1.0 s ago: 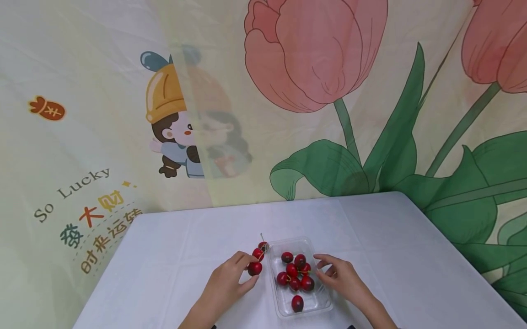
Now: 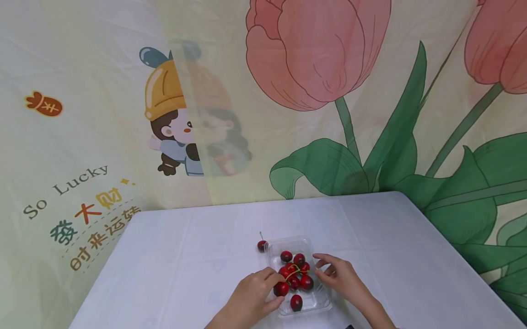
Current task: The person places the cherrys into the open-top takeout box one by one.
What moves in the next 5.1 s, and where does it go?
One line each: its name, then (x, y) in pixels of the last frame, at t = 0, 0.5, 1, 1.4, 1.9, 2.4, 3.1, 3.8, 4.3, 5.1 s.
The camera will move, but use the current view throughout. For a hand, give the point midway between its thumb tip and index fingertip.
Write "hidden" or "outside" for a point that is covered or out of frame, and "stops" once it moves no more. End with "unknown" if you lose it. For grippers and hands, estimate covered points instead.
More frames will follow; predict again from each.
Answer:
dark red cherry with thin stem: (263, 246) (263, 246) (263, 246) (263, 246) (263, 246) (263, 246) (262, 246) (260, 247) (257, 247) (276, 251)
left hand: (284, 293) (285, 295) (288, 297) (289, 297) (287, 293) (266, 256) (263, 246) (261, 251) (257, 250) (277, 255)

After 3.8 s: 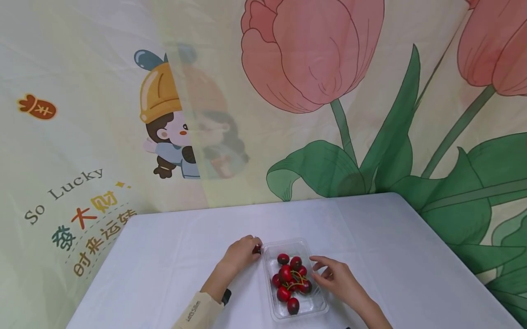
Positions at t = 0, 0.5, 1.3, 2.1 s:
dark red cherry with thin stem: (257, 249) (254, 249) (272, 253) (279, 262)
left hand: (258, 253) (254, 253) (274, 258) (279, 267)

